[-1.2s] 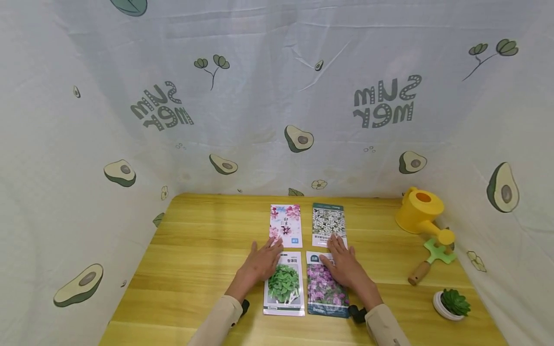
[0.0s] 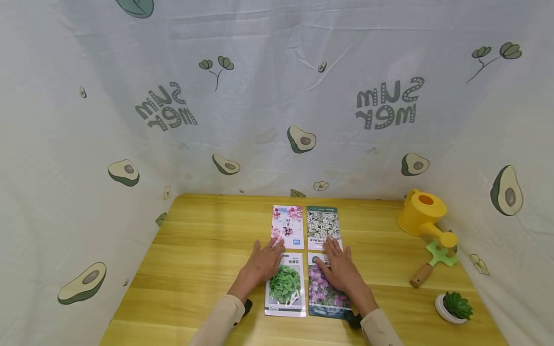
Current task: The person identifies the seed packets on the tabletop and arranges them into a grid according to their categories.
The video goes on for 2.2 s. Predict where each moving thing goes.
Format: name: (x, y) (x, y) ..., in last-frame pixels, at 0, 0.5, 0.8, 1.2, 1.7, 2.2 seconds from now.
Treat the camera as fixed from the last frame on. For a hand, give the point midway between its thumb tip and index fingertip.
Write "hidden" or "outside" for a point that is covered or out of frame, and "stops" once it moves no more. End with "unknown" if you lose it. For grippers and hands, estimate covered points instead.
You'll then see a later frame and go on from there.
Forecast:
left hand: (294, 253) (295, 253) (295, 254) (299, 265) (306, 282) (309, 287)
right hand: (331, 253) (332, 253) (333, 253) (332, 267) (329, 284) (329, 286)

